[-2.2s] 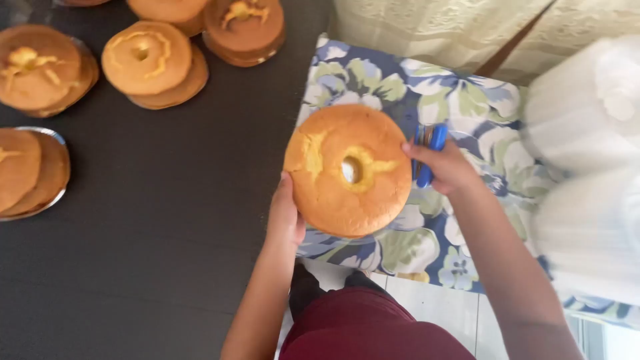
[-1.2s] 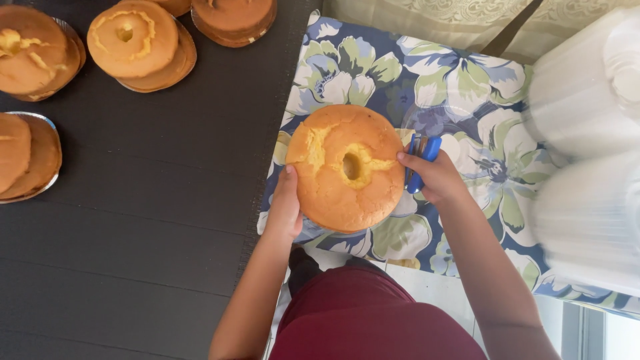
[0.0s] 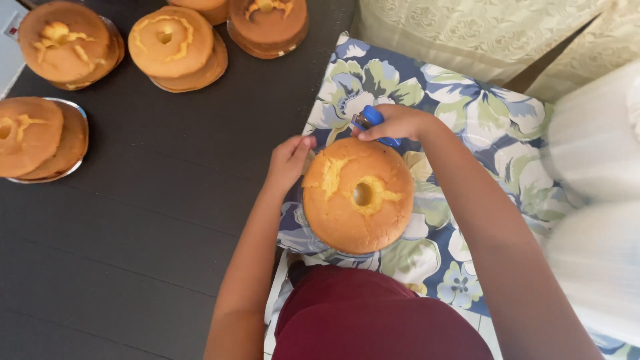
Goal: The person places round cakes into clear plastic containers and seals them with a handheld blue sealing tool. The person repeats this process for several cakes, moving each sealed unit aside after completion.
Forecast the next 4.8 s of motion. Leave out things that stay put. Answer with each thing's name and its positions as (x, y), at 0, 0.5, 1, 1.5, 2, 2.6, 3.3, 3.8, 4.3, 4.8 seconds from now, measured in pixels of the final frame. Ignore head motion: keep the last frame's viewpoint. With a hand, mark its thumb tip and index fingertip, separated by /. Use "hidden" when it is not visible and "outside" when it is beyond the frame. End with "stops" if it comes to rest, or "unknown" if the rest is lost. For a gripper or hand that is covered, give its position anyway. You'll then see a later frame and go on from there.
golden ring cake: (358, 195) (358, 195) (358, 195) (358, 195) (358, 195) (393, 188) (398, 188) (398, 186) (387, 185) (387, 185)
blue stapler: (374, 125) (369, 129) (379, 120) (538, 231) (406, 244) (341, 273) (445, 229) (441, 232) (436, 267) (423, 260)
clear plastic clamshell cake container: (385, 190) (385, 188) (385, 188) (410, 200) (394, 178) (383, 187) (382, 186) stops
left hand: (309, 138)/(315, 138) (322, 148)/(323, 151) (322, 137)/(324, 145) (287, 187)/(301, 193) (302, 171)/(302, 172) (355, 185)/(320, 164) (364, 200)/(314, 178) (382, 242)/(377, 245) (382, 243)/(381, 245) (386, 240)/(384, 244)
right hand: (352, 143)/(358, 134) (352, 152)/(351, 140) (362, 141)/(362, 135) (519, 229)/(531, 242) (432, 224)/(426, 213) (350, 265)/(345, 257) (418, 209)/(430, 216) (420, 209)/(426, 220) (425, 264)/(422, 258) (426, 256)/(410, 242)

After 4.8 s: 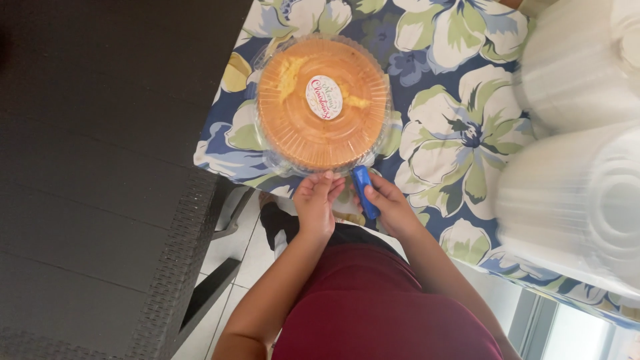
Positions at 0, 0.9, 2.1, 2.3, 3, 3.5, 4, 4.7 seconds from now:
golden ring cake: (322, 103) (322, 103) (322, 101) (322, 96) (348, 102) (360, 98) stops
blue stapler: (364, 192) (363, 194) (365, 198) (380, 199) (378, 197) (376, 188) (376, 184) (392, 183)
clear plastic clamshell cake container: (322, 106) (321, 106) (322, 104) (322, 99) (346, 105) (358, 101) stops
left hand: (329, 171)/(328, 176) (330, 172)/(329, 178) (365, 170)/(358, 180) (332, 184)/(328, 177) (322, 170)/(320, 169) (341, 168)/(331, 164) (300, 128)/(291, 124) (346, 166)/(337, 167)
right hand: (366, 187)/(354, 174) (363, 187)/(353, 176) (360, 183)/(355, 177) (379, 194)/(371, 192) (353, 186)/(366, 182) (357, 167)/(365, 172) (353, 165)/(371, 170) (367, 167)/(382, 167)

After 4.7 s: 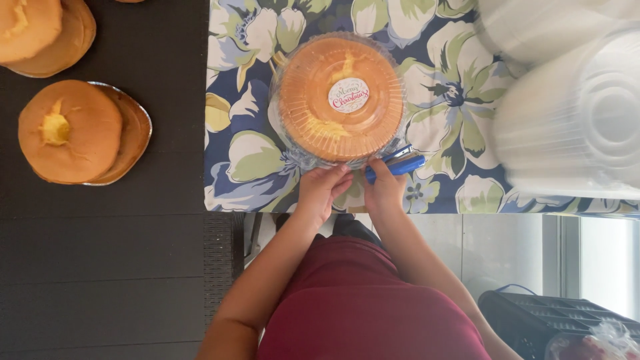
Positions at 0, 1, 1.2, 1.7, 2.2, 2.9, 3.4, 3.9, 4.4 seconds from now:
blue stapler: (395, 165) (372, 192) (367, 193) (367, 187) (367, 188) (368, 185) (367, 187) (407, 201) (384, 184)
left hand: (348, 165)/(339, 168) (351, 164)/(341, 166) (353, 166)/(344, 170) (354, 164)/(347, 169) (356, 165)/(349, 169) (359, 162)/(354, 167) (376, 162)/(366, 169) (263, 137)/(262, 139) (304, 144)/(294, 141)
right hand: (367, 159)/(380, 153) (382, 178)/(360, 199) (373, 177)/(357, 191) (366, 174)/(355, 175) (368, 174)/(357, 175) (369, 171)/(362, 174) (367, 172)/(359, 173) (401, 189)/(393, 194) (358, 174)/(372, 172)

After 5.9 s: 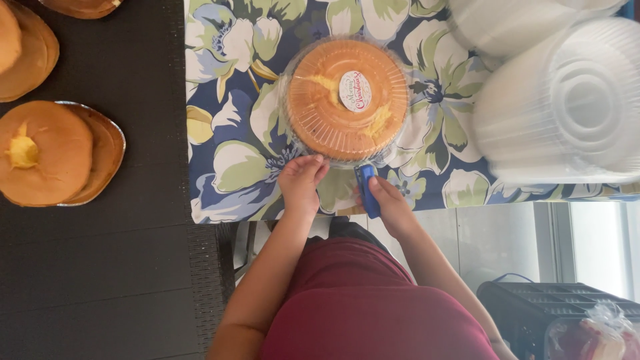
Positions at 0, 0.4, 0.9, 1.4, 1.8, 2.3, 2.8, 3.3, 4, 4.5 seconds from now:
blue stapler: (368, 190) (404, 197) (390, 177) (386, 179) (384, 167) (385, 167) (383, 198) (370, 189) (364, 187) (365, 187)
left hand: (321, 158)/(314, 158) (323, 157)/(315, 158) (317, 159)/(314, 159) (320, 162)/(317, 163) (320, 162)/(314, 164) (351, 161)/(341, 165) (355, 164)/(342, 165) (354, 164)/(344, 164) (356, 159)/(348, 162) (376, 166)/(369, 173)
right hand: (372, 175)/(358, 184) (385, 179)/(394, 186) (370, 161)/(384, 167) (369, 157)/(376, 165) (366, 136)/(380, 153) (363, 134)/(384, 147) (398, 180)/(372, 187) (371, 175)/(361, 171) (368, 177)/(360, 174) (366, 171)/(360, 167)

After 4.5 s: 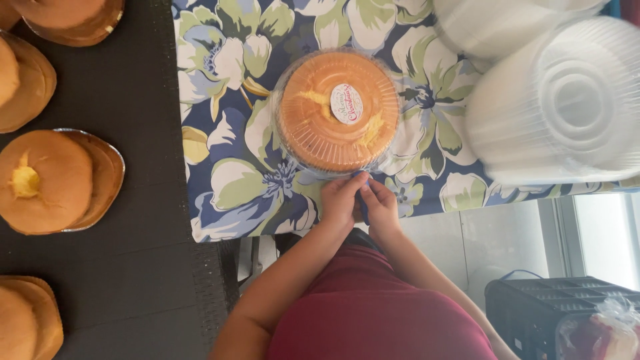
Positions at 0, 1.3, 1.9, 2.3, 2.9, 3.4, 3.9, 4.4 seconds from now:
golden ring cake: (338, 111) (355, 110) (356, 111) (356, 112) (355, 111) (355, 110) (354, 112) (347, 128)
blue stapler: (362, 198) (385, 186) (371, 212) (365, 206) (364, 202) (362, 200) (458, 133) (426, 97)
clear plastic clamshell cake container: (338, 113) (354, 113) (356, 114) (356, 115) (355, 114) (355, 113) (354, 114) (347, 130)
left hand: (371, 177)/(365, 184) (336, 176)/(330, 176) (347, 178)/(339, 180) (353, 179)/(345, 184) (350, 178)/(346, 182) (372, 171)/(365, 178) (303, 123)/(282, 130) (321, 152)/(284, 145)
right hand: (362, 182)/(356, 178) (364, 175)/(378, 170) (380, 192)/(361, 208) (369, 193)/(355, 197) (370, 188)/(362, 186) (367, 187)/(363, 183) (431, 130)/(437, 134) (396, 107)/(404, 99)

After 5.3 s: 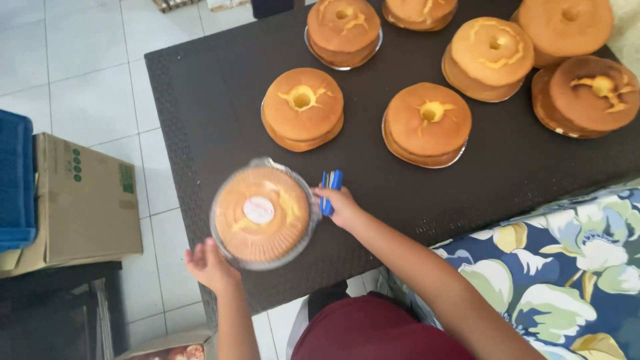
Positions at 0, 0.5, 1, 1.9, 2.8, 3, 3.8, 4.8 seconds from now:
golden ring cake: (262, 214) (236, 171) hidden hidden hidden hidden hidden hidden
blue stapler: (331, 192) (417, 225) outside outside outside outside outside outside
clear plastic clamshell cake container: (263, 214) (238, 173) hidden hidden hidden hidden hidden hidden
clear plastic clamshell cake container: hidden hidden hidden outside outside outside outside (581, 339)
left hand: (213, 245)/(190, 253) (225, 201)/(218, 214) unknown
right hand: (315, 192)/(318, 187) (395, 228)/(395, 217) outside outside outside outside outside outside/(527, 343)

